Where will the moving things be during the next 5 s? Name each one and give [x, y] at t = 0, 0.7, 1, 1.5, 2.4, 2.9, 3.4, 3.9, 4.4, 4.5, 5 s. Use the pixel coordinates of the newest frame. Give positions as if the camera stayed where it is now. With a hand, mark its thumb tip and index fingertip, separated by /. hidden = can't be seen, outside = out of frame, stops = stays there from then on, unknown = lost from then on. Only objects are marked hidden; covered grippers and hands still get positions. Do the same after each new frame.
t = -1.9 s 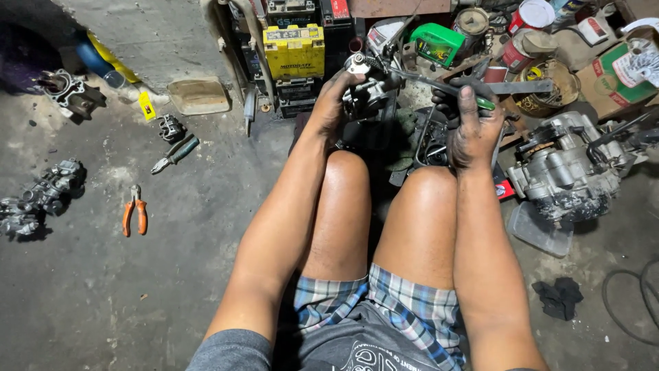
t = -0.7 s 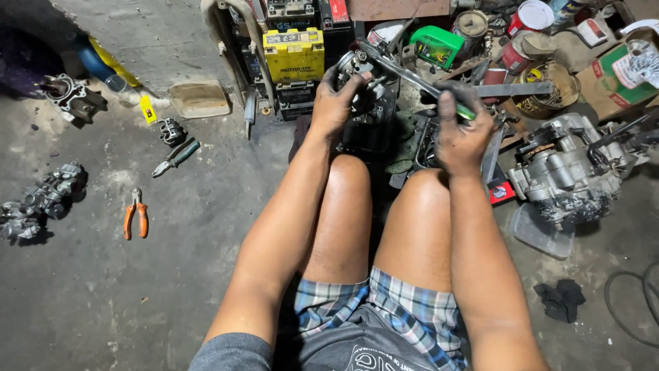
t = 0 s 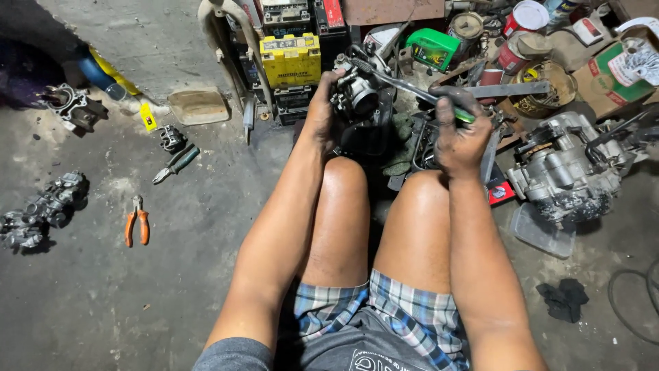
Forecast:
metal carburetor: [356, 88] [359, 74] [365, 83] [364, 75] [360, 80] [362, 82] [361, 82] [367, 84] [369, 89] [371, 92] [376, 99]
green-handled toothbrush: [414, 90] [456, 80] [430, 82] [476, 76] [467, 84] [436, 86] [434, 87] [424, 84] [442, 91] [440, 98] [435, 98]
left hand: [337, 72]/[355, 76] [352, 82]/[340, 66] [360, 98]/[349, 59] [366, 94]/[348, 56] [372, 108]/[339, 61] [371, 112]/[344, 62] [368, 111]/[338, 62] [371, 116]/[345, 58] [371, 121]/[345, 69] [372, 123]/[346, 69] [370, 130]/[363, 67]
right hand: [438, 102]/[438, 94] [500, 93]/[485, 93] [474, 93]/[466, 89] [522, 92]/[509, 90] [514, 95]/[497, 98] [466, 96]/[466, 89] [467, 93]/[466, 89] [445, 94]/[447, 90] [475, 96]/[472, 90] [470, 97]/[469, 92] [451, 98]/[462, 92]

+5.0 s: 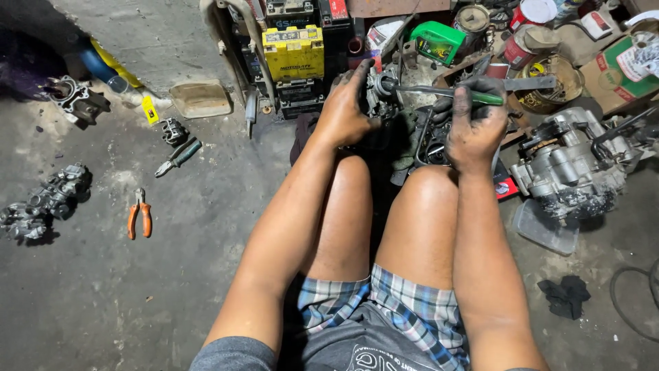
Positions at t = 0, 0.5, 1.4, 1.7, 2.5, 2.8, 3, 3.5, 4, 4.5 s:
metal carburetor: [380, 93] [379, 89] [369, 72] [360, 63] [352, 55] [352, 63] [352, 63] [347, 58] [345, 59] [351, 54]
green-handled toothbrush: [441, 92] [463, 85] [440, 98] [467, 85] [449, 76] [431, 71] [432, 72] [429, 74] [407, 124] [463, 86]
left hand: [374, 125]/[367, 60] [376, 118]/[363, 65] [366, 90]/[358, 63] [342, 65]/[354, 64] [322, 54]/[354, 49] [322, 54]/[355, 50] [322, 53]/[356, 49] [311, 59]/[354, 58] [310, 53]/[343, 53] [325, 55]/[350, 50]
right hand: [457, 92]/[469, 86] [487, 83]/[494, 81] [457, 87]/[458, 92] [509, 87]/[508, 85] [484, 85]/[480, 79] [460, 90]/[458, 76] [473, 87]/[477, 82] [467, 85]/[460, 78] [406, 127]/[408, 121] [504, 87]/[502, 89]

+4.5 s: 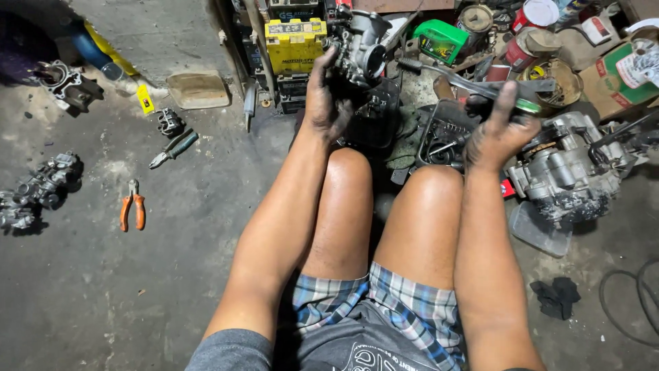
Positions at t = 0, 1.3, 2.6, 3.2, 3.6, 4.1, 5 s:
metal carburetor: [358, 49] [371, 63] [373, 53] [374, 59] [361, 53] stops
green-handled toothbrush: [470, 86] [433, 76] [460, 73] [439, 70] [467, 84] [416, 122] [443, 91]
left hand: [332, 50]/[357, 46] [363, 70]/[360, 47] [352, 59]/[362, 53] [345, 55]/[370, 55] [329, 50]/[359, 48] [310, 46]/[363, 39] [348, 58]/[346, 47]
right hand: [511, 87]/[508, 89] [456, 91]/[454, 82] [501, 89]/[489, 82] [465, 91]/[465, 76] [495, 84]/[497, 81] [414, 125]/[419, 119] [461, 99]/[469, 90]

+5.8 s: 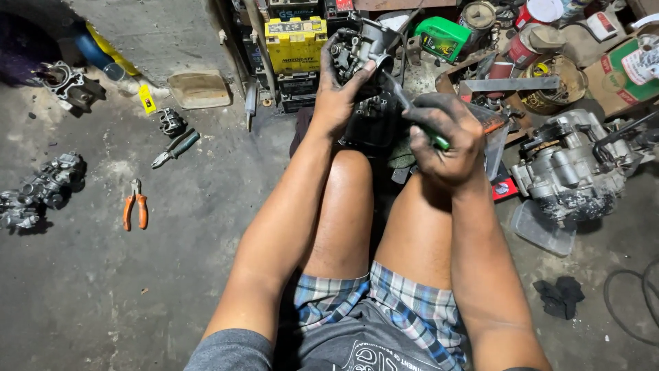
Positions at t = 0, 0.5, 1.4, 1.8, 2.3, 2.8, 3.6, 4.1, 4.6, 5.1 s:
green-handled toothbrush: [410, 107] [416, 101] [435, 94] [426, 99] [455, 100] [443, 96] [435, 104] [413, 127] [458, 99] [409, 111]
left hand: [372, 71]/[340, 33] [340, 55]/[356, 54] [368, 68]/[338, 41] [367, 68]/[340, 52] [351, 57]/[366, 64] [361, 66]/[343, 53] [332, 55]/[352, 55] [329, 49]/[354, 59] [354, 64]/[327, 55] [379, 83]/[324, 49]
right hand: [412, 129]/[407, 113] [421, 136]/[419, 124] [454, 95]/[449, 88] [433, 108]/[438, 100] [473, 100]/[477, 96] [466, 92]/[461, 96] [441, 94]/[439, 94] [417, 125]/[423, 121] [501, 102]/[495, 95] [409, 124]/[420, 105]

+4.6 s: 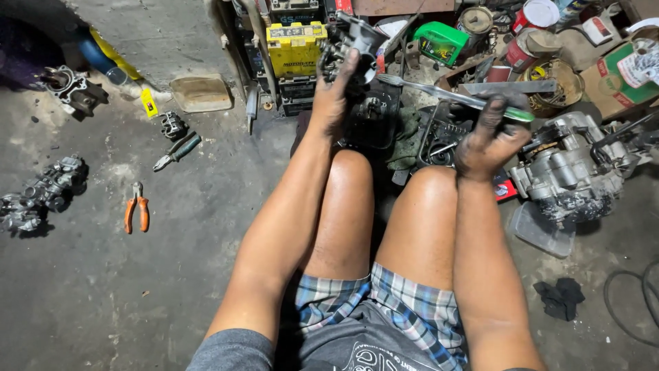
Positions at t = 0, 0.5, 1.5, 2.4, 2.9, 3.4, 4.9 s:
green-handled toothbrush: [455, 97] [407, 110] [413, 106] [460, 105] [431, 106] [438, 89] [439, 81]
left hand: [352, 63]/[325, 55] [377, 82]/[322, 48] [381, 83]/[342, 47] [326, 49]/[358, 55] [319, 49]/[353, 43] [332, 48]/[359, 45] [333, 47]/[376, 52]
right hand: [498, 100]/[492, 93] [407, 123]/[417, 103] [410, 116]/[412, 103] [449, 96]/[455, 95] [432, 104]/[435, 99] [454, 96]/[462, 88] [477, 89]/[481, 85]

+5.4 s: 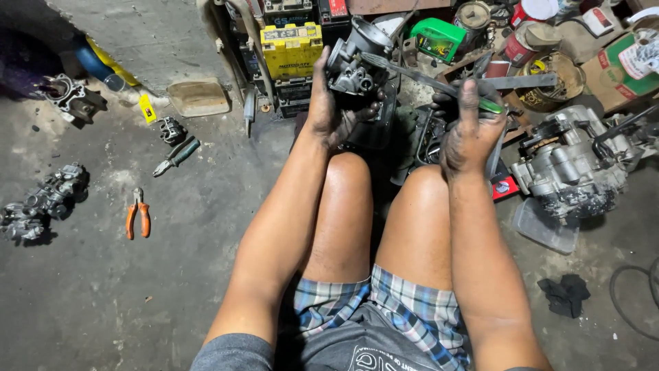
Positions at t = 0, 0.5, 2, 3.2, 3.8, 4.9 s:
metal carburetor: [359, 62] [357, 60] [356, 60] [364, 70] [370, 76] [371, 74]
green-handled toothbrush: [432, 82] [442, 80] [430, 88] [436, 87] [443, 97] [451, 95]
left hand: [323, 51]/[369, 65] [321, 49]/[368, 56] [333, 56]/[353, 48] [338, 54]/[357, 65] [341, 57]/[365, 63] [343, 57]/[365, 58]
right hand: [468, 88]/[472, 84] [480, 83]/[477, 83] [464, 93]/[464, 86] [476, 92]/[471, 89] [462, 98]/[459, 91] [505, 92]/[486, 96]

